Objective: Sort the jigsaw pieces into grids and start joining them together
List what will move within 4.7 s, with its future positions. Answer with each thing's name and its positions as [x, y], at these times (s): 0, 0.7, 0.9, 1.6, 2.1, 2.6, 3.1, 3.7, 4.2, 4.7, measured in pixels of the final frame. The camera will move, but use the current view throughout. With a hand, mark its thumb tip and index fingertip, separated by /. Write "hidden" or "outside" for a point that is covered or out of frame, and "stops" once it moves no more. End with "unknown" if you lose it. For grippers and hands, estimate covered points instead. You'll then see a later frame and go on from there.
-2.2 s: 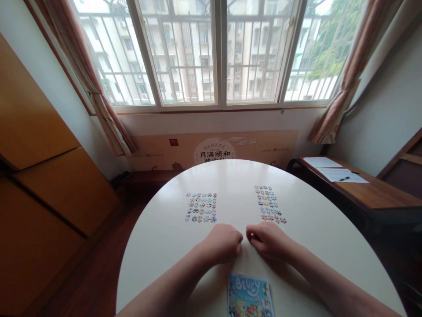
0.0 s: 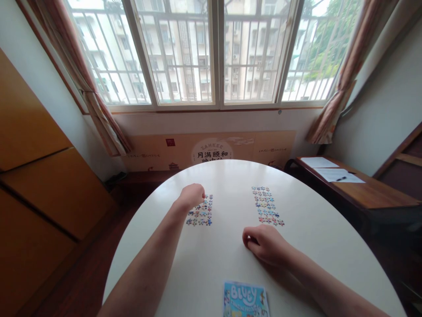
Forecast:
light blue jigsaw piece: [205, 200] [205, 200] [205, 200] [211, 190] [242, 231] [244, 228] [246, 224] [244, 224] stops
left hand: [201, 201]/[203, 200] [200, 203]/[203, 202] [200, 204]/[203, 202] [212, 193]/[209, 193] [241, 228]/[247, 229] [232, 215]/[235, 219] [245, 275]/[230, 272] [245, 300]/[228, 280] [251, 293]/[230, 279] [252, 283]/[233, 277]
right hand: [251, 244]/[246, 247] [250, 242]/[245, 247] [250, 243]/[245, 247] [250, 242]/[244, 245] [257, 223]/[249, 224] [255, 228]/[246, 226] [254, 229]/[245, 225] [253, 230]/[244, 225] stops

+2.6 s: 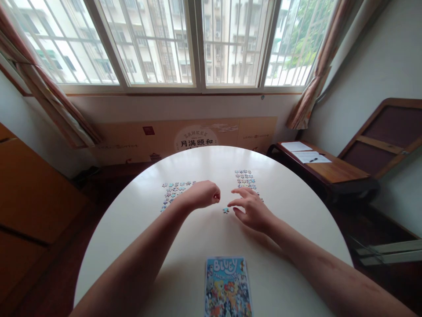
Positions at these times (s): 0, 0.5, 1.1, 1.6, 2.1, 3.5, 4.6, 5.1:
blue patterned jigsaw piece: [174, 196] [174, 196] [174, 196] [174, 196] [174, 196] [173, 196] [186, 185] [224, 219]
left hand: [214, 200]/[217, 203] [226, 252]/[212, 252] [226, 274]/[210, 260] [232, 267]/[213, 258] [233, 258]/[215, 256] [171, 199]/[172, 198] [188, 185]/[186, 188] [223, 216]/[226, 218]

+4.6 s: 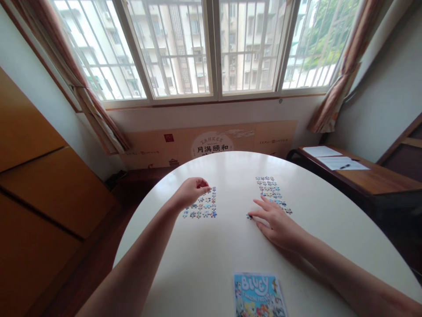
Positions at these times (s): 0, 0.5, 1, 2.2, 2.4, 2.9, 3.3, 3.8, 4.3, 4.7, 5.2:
blue patterned jigsaw piece: [209, 189] [250, 227] [249, 221] [251, 219] [250, 218] [251, 219] [251, 218] [251, 218] stops
left hand: [211, 189]/[208, 192] [248, 224]/[252, 227] [247, 212]/[250, 212] [246, 220]/[248, 220] [246, 219]/[249, 219] [245, 219]/[250, 220] [246, 218]/[243, 223] [245, 218]/[249, 220] [252, 216]/[252, 219] stops

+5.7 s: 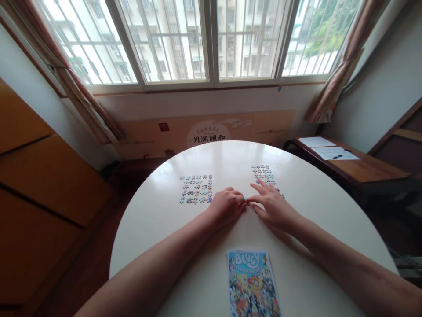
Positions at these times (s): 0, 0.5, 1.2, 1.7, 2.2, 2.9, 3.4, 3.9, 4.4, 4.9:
multicolored jigsaw piece: [185, 187] [185, 187] [185, 187] [185, 187] [185, 187] [185, 187] [185, 187] [184, 187] [175, 187] [174, 187]
left hand: [244, 204]/[245, 206] [243, 208]/[243, 208] [239, 201]/[234, 204] [192, 197]/[196, 200] [196, 197]/[194, 200] [187, 165]/[182, 177] [173, 162]/[174, 173] [179, 181]/[186, 184] [168, 182]/[172, 182] [173, 188]/[172, 188]
right hand: [253, 205]/[245, 201] [256, 201]/[246, 195] [267, 197]/[264, 202] [267, 198]/[262, 204] [268, 198]/[261, 204] [265, 198]/[261, 204] [266, 198]/[261, 205] [265, 198]/[261, 205] [264, 199]/[259, 207] [263, 199]/[258, 207]

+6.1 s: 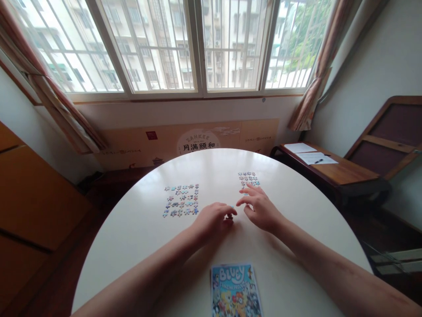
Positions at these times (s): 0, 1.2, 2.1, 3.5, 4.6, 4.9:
light blue jigsaw piece: [230, 214] [231, 209] [231, 208] [236, 203] [240, 203] [239, 205]
blue patterned jigsaw piece: hidden [232, 213] [232, 212] [236, 207] [241, 207] [241, 209]
multicolored jigsaw piece: [229, 220] [232, 217] [233, 216] [238, 211] [243, 210] [243, 213]
left hand: [228, 221]/[237, 218] [226, 217]/[231, 218] [230, 217]/[233, 219] [231, 215]/[234, 210] [234, 214]/[236, 217] [243, 230]/[228, 232]
right hand: [248, 206]/[237, 207] [240, 212]/[231, 212] [241, 213]/[231, 212] [249, 206]/[238, 202] [248, 206]/[241, 206] [251, 204]/[241, 202]

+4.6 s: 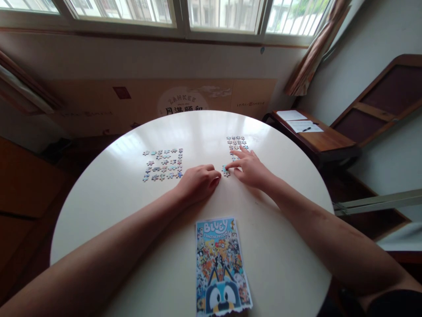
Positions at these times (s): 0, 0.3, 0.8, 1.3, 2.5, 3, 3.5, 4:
left hand: [217, 178]/[219, 180] [226, 192]/[211, 194] [227, 215]/[210, 205] [227, 219]/[210, 206] [216, 198]/[208, 201] [217, 200]/[208, 204] stops

